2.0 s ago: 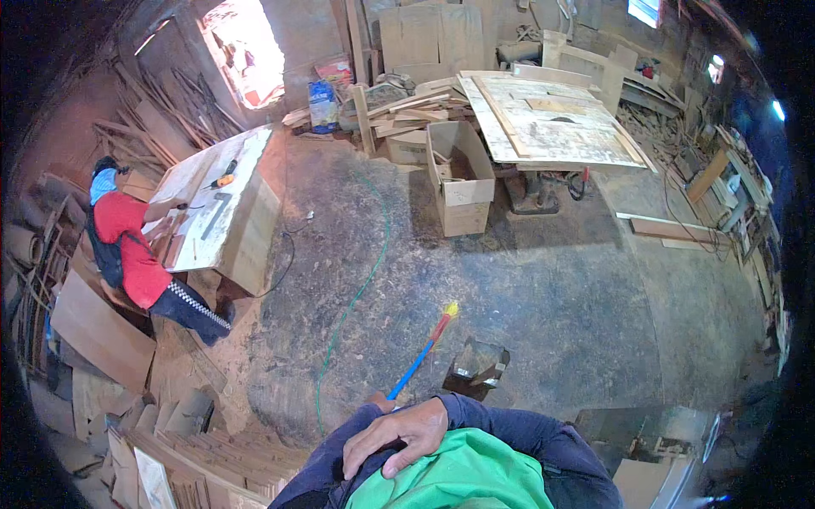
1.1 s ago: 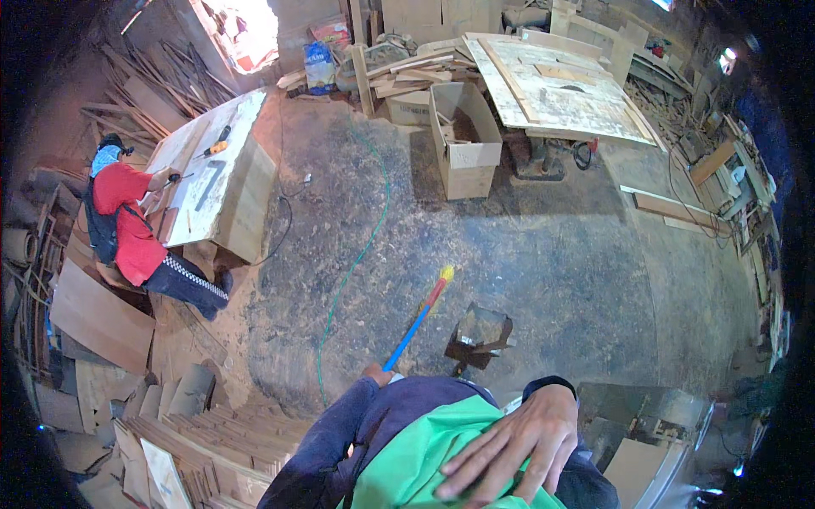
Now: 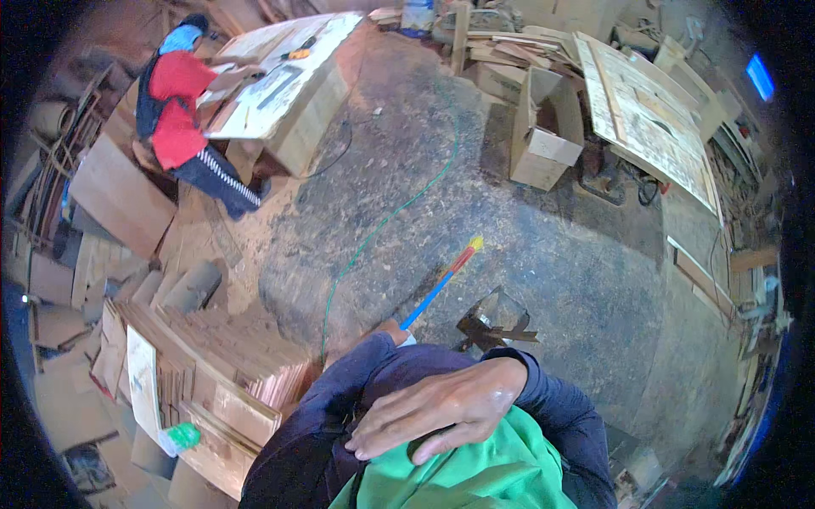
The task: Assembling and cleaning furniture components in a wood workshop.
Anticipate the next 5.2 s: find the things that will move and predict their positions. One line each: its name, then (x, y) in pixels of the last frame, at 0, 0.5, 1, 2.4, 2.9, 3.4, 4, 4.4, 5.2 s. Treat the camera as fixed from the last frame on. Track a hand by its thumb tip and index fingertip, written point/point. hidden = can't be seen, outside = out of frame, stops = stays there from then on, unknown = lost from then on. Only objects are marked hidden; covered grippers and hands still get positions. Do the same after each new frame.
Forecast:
blue-handled broom with red head and yellow bristles: (432, 294) (374, 266) (357, 248) (351, 307) (313, 314) (316, 305) (323, 301) (352, 263) (357, 267)
left hand: (407, 333)/(395, 332) (355, 296)/(347, 296) (337, 272)/(330, 270) (351, 318)/(356, 323) (307, 342)/(306, 336) (310, 343)/(314, 324) (337, 297)/(339, 299) (378, 283)/(378, 265) (374, 265)/(377, 275)
right hand: (425, 456)/(369, 449) (477, 331)/(462, 333) (374, 413)/(354, 417) (342, 344)/(330, 343) (340, 313)/(327, 311) (317, 326)/(290, 289) (318, 282)/(301, 260) (348, 274)/(342, 267) (342, 286)/(339, 279)

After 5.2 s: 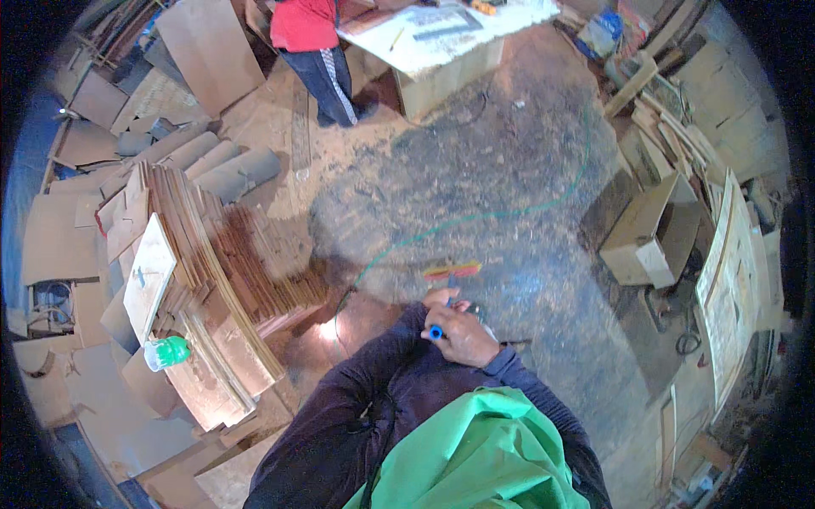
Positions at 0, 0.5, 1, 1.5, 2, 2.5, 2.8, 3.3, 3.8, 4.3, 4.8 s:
blue-handled broom with red head and yellow bristles: (448, 302) (398, 259) (385, 251) (461, 231) (549, 268) (619, 324) (624, 339) (627, 357) (656, 391) (660, 422) (643, 454)
metal dustpan with long wooden handle: (509, 344) (509, 344) (509, 344) (509, 344) (521, 384) (529, 388) (556, 415) (579, 457) (581, 475) stops
left hand: (457, 294)/(455, 305) (383, 299)/(382, 305) (346, 277)/(342, 282) (425, 231)/(414, 223) (515, 258)/(507, 253) (598, 304)/(596, 299) (616, 318)/(614, 308) (635, 343)/(636, 334) (653, 374)/(653, 370) (665, 407)/(666, 404) (651, 439)/(654, 436)
right hand: (436, 333)/(437, 325) (510, 330)/(512, 322) (480, 385)/(477, 385) (486, 419)/(487, 428) (513, 396)/(518, 410) (526, 416)/(523, 417) (546, 443)/(544, 446) (572, 469)/(570, 472) (581, 483)/(578, 486) (584, 491)/(581, 489) (584, 491)/(580, 492)

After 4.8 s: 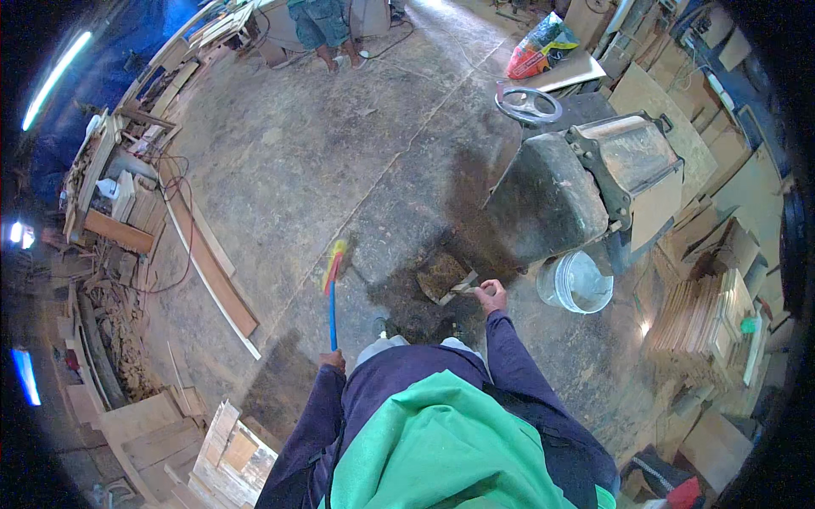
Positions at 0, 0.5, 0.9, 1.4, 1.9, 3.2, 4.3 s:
blue-handled broom with red head and yellow bristles: (332, 318) (392, 296) (403, 297) (400, 305) (394, 304) (401, 303) (372, 288)
left hand: (341, 351)/(338, 358) (385, 336)/(385, 344) (392, 339)/(385, 347) (389, 342)/(381, 350) (385, 345)/(376, 350) (381, 346)/(376, 348) (376, 332)/(376, 342)
right hand: (478, 288)/(484, 287) (484, 296)/(489, 293) (484, 300)/(492, 294) (485, 303)/(490, 300) (480, 297)/(486, 294) (482, 305)/(486, 301) (488, 303)/(491, 300)

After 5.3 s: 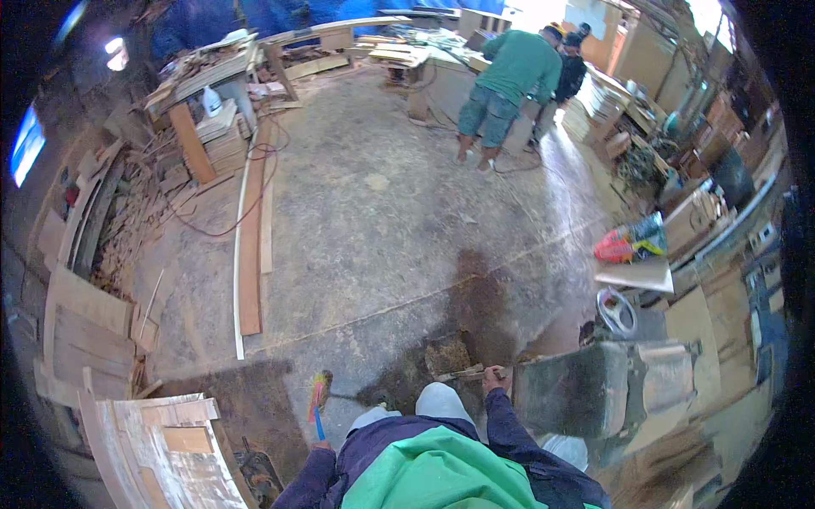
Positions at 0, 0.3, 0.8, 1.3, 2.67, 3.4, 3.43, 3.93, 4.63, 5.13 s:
blue-handled broom with red head and yellow bristles: (318, 426) (325, 425) (345, 427) (346, 428) (211, 407) outside outside outside outside outside
metal dustpan with long wooden handle: (450, 359) (428, 329) (404, 310) (398, 305) (403, 321) (392, 316) (391, 317) (353, 354) (340, 494) outside
left hand: (327, 451)/(322, 452) (340, 451)/(338, 453) (366, 442)/(365, 444) (373, 456)/(371, 461) (298, 459)/(304, 464) outside outside outside outside outside
right hand: (497, 370)/(499, 371) (460, 333)/(462, 332) (432, 303)/(436, 301) (423, 286)/(425, 276) (423, 297)/(427, 288) (401, 287)/(402, 283) (398, 288)/(400, 285) (347, 334)/(351, 328) (315, 491)/(314, 488) outside

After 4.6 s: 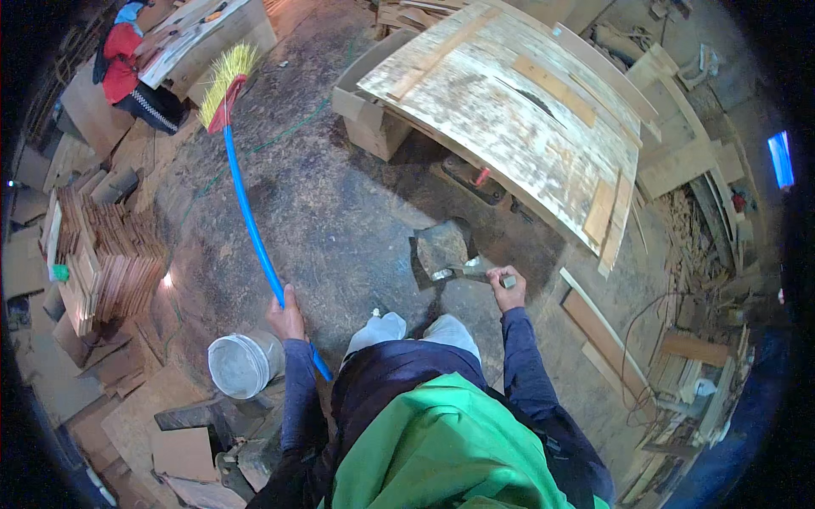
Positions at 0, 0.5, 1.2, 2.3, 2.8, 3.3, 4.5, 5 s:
blue-handled broom with red head and yellow bristles: (242, 206) (204, 249) (201, 140) (369, 22) (437, 23) (432, 30) stops
metal dustpan with long wooden handle: (443, 255) (364, 208) (370, 177) stops
left hand: (290, 288)/(294, 299) (262, 326)/(267, 337) (240, 226)/(244, 238) (345, 65)/(341, 72) (423, 53)/(416, 59) (389, 76)/(388, 75) (379, 84)/(380, 81) (381, 85)/(383, 82)
right hand: (493, 273)/(497, 278) (411, 182)/(414, 183) (386, 144)/(391, 147) (385, 111)/(380, 110) outside outside outside outside

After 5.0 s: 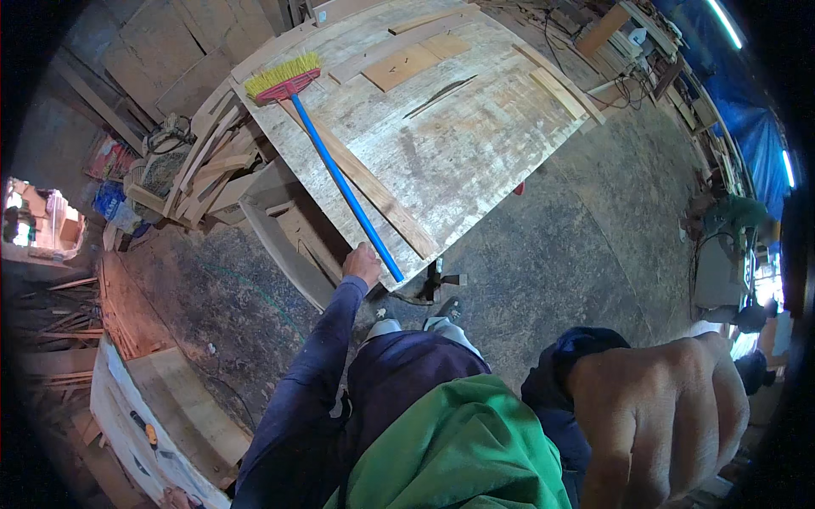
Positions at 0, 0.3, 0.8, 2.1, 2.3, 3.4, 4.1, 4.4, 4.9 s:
left hand: (375, 261)/(369, 257) (375, 264)/(369, 261) (376, 262)/(370, 259) (374, 264)/(370, 259) (368, 262)/(363, 255) (487, 276)/(502, 243) (465, 274)/(474, 258) (462, 290)/(471, 274) (438, 293)/(434, 280)

